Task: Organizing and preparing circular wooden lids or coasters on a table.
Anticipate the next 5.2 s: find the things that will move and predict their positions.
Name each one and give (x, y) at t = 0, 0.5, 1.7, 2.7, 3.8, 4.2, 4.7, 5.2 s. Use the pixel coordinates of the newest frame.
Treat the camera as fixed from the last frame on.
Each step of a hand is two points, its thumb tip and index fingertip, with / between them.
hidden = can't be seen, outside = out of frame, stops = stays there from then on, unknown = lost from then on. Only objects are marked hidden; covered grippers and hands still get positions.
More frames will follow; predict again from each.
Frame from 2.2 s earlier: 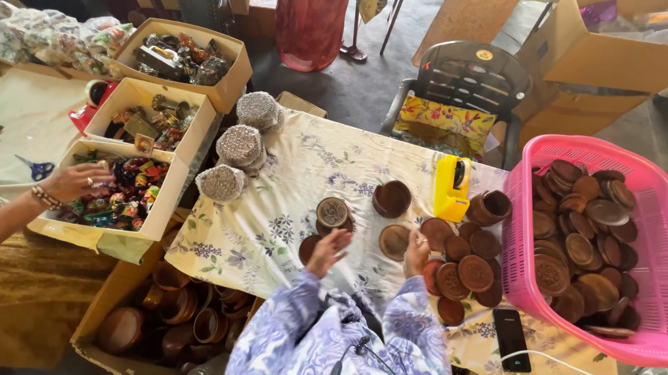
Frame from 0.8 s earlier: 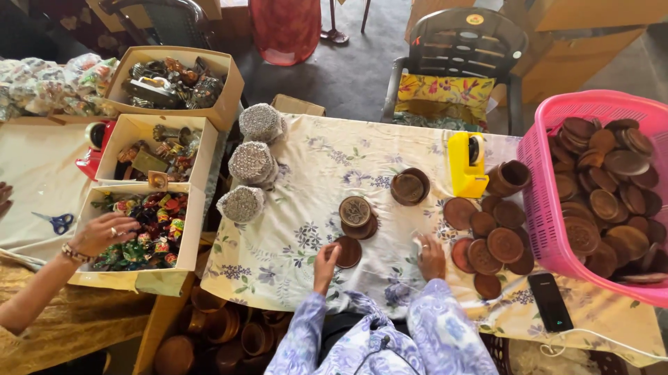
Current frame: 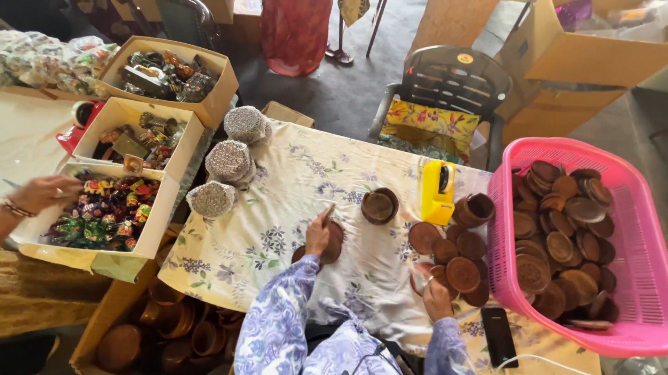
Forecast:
carved round wooden coaster: (327, 217) (362, 247) (375, 241) (338, 187) (484, 199) (408, 296) (389, 224) (363, 235)
pale folded polishing pad: (420, 276) (373, 223) (396, 230) (359, 245) (480, 243) (439, 301) (372, 214) (377, 214)
left hand: (326, 219)/(328, 207) (348, 232)/(375, 232) (378, 237)/(377, 233) (328, 193)/(333, 189) unknown
right hand: (428, 284)/(426, 279) (366, 233)/(372, 213) (405, 222)/(403, 220) (343, 265)/(342, 253) (471, 231)/(476, 236) (429, 296)/(429, 295) (369, 228)/(375, 209) (366, 232)/(369, 212)

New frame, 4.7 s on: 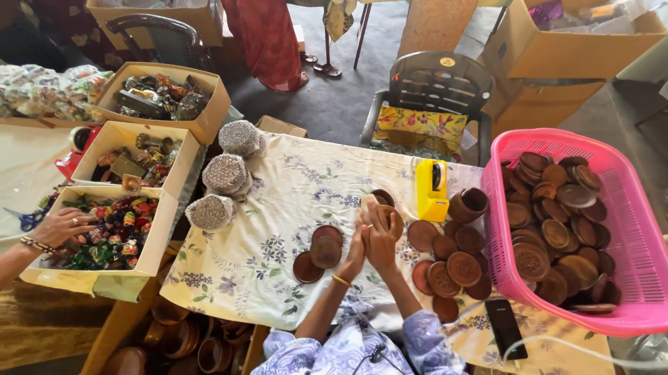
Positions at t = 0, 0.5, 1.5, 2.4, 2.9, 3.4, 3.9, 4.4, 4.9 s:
carved round wooden coaster: (386, 222) (362, 235) (364, 226) (361, 243) (368, 259) (368, 242) (374, 242) (369, 243) (376, 237)
pale folded polishing pad: (367, 208) (373, 210) (371, 226) (371, 231) (373, 245) (373, 224) (415, 234) (374, 216) (375, 216)
left hand: (359, 222)/(368, 217) (351, 228)/(364, 236) (351, 228)/(362, 228) (355, 223)/(358, 236) (362, 238)/(369, 242) (362, 226)/(368, 229) (376, 246)/(376, 248) (370, 246)/(373, 235) (379, 243)/(382, 230)
right hand: (365, 222)/(370, 204) (363, 228)/(365, 209) (372, 231)/(383, 214) (373, 228)/(371, 218) (375, 239)/(368, 232) (385, 226)/(382, 219) (414, 235)/(415, 226) (381, 235)/(383, 218) (393, 227)/(384, 221)

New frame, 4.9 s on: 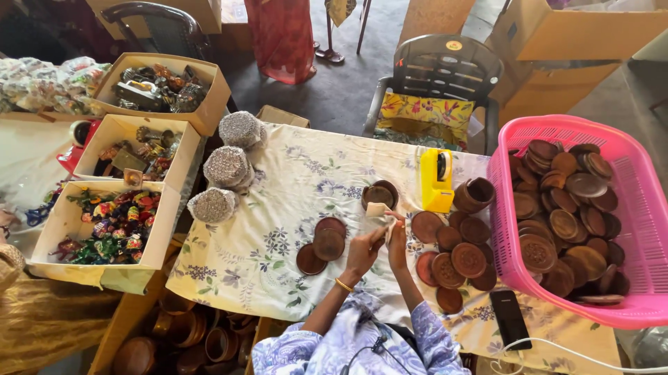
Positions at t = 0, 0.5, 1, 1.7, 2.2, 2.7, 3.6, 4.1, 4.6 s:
carved round wooden coaster: (380, 233) (371, 241) (372, 236) (375, 228) (378, 251) (379, 262) (368, 230) (372, 251) (373, 254)
pale folded polishing pad: (378, 211) (365, 221) (368, 232) (392, 219) (375, 229) (381, 239) (381, 224) (368, 229) (374, 236)
left hand: (382, 239)/(385, 226) (375, 246)/(375, 243) (376, 247)/(376, 243) (374, 229)/(377, 224) (379, 244)/(380, 233) (381, 245)/(380, 247) (365, 227)/(370, 227) (369, 233)/(374, 235) (365, 231)/(369, 236)
right hand: (397, 223)/(388, 217) (371, 237)/(367, 225) (377, 231)/(371, 226) (388, 236)/(398, 219) (386, 232)/(375, 228) (390, 235)/(385, 227) (385, 234)/(389, 218) (380, 236)/(372, 224) (390, 238)/(384, 225)

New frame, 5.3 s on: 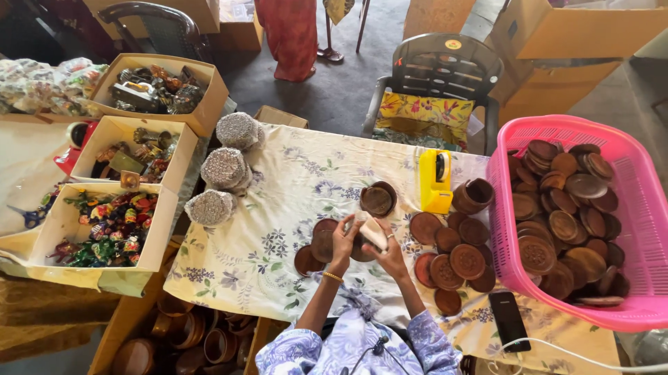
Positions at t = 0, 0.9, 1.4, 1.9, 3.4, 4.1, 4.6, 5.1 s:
carved round wooden coaster: (361, 244) (335, 237) (333, 239) (334, 239) (368, 241) (370, 236) (373, 234) (378, 253)
pale folded polishing pad: (373, 231) (387, 239) (383, 238) (372, 251) (376, 231) (385, 224) (389, 224) (380, 230)
left hand: (357, 220)/(356, 214) (318, 224)/(321, 224) (315, 227)/(317, 226) (317, 227)/(321, 226) (368, 243)/(369, 236) (370, 231)/(370, 224) (367, 226)/(373, 224) (373, 241)/(378, 240)
right hand: (370, 239)/(382, 216) (385, 243)/(387, 244) (382, 244)/(389, 239) (387, 251)/(377, 244) (383, 227)/(373, 225) (386, 224)/(379, 222) (389, 229)/(395, 214) (386, 229)/(371, 219)

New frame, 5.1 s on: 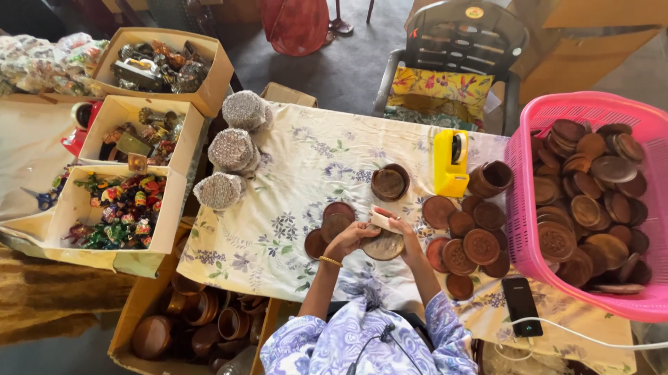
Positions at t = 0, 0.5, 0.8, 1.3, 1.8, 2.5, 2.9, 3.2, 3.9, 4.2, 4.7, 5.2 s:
carved round wooden coaster: (382, 243) (375, 216) (381, 234) (373, 205) (391, 240) (390, 252) (385, 241) (381, 241) (369, 222) (361, 203) (371, 244) (364, 234)
pale folded polishing pad: (384, 221) (391, 216) (383, 222) (390, 210) (391, 227) (397, 238) (399, 229) (384, 223) (376, 204) (376, 210) (362, 226) (372, 222)
left hand: (377, 231)/(382, 230) (368, 212)/(371, 211) (373, 218)/(378, 227) (361, 199)/(371, 206) (385, 235)/(397, 247) (377, 244)/(386, 251) (377, 238)/(381, 248) (372, 229)/(375, 238) (359, 209)/(367, 211) (349, 199)/(356, 198) (366, 233)/(371, 231) (354, 218)/(363, 221)
right hand: (390, 220)/(375, 210) (393, 216)/(399, 203) (387, 217)/(374, 213) (389, 214)/(395, 205) (399, 214)/(379, 216) (402, 238)/(388, 230) (404, 230)/(402, 218) (387, 225)/(373, 218) (372, 210)/(366, 199) (375, 212)/(384, 196) (368, 232)/(352, 225) (380, 222)/(369, 212)

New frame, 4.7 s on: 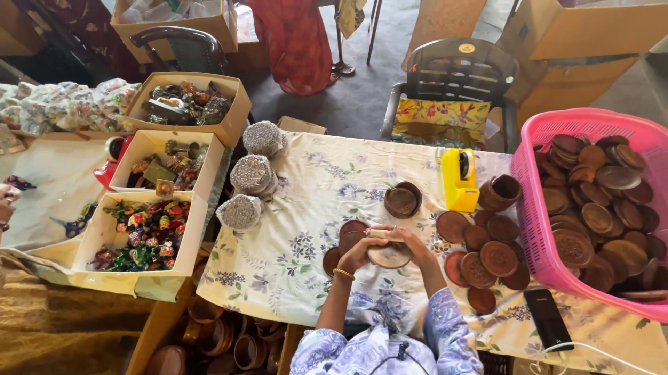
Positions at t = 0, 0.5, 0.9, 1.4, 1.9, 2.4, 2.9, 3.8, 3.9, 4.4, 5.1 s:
carved round wooden coaster: (389, 253) (381, 244) (386, 235) (375, 232) (384, 252) (405, 251) (393, 231) (387, 253) (385, 251) (377, 231) (383, 249)
pale folded polishing pad: (382, 231) (389, 230) (403, 229) (391, 231) (389, 236) (410, 238) (410, 225) (391, 232) stops
left hand: (385, 241)/(389, 240) (371, 229)/(380, 231) (374, 225)/(381, 229) (371, 226)/(377, 232) (381, 239)/(389, 239) (391, 237)/(398, 244) (384, 227)/(390, 230) (380, 237)/(387, 243) (379, 234)/(386, 240) (360, 224)/(369, 233) (375, 232)/(380, 234)
right hand: (388, 236)/(372, 231) (398, 229)/(386, 220) (405, 228)/(405, 216) (390, 231)/(387, 222) (393, 233)/(379, 229) (413, 239)/(405, 230) (410, 225)/(413, 214) (394, 236)/(385, 228) (393, 234)/(386, 224) (396, 236)/(402, 222) (398, 237)/(392, 225)

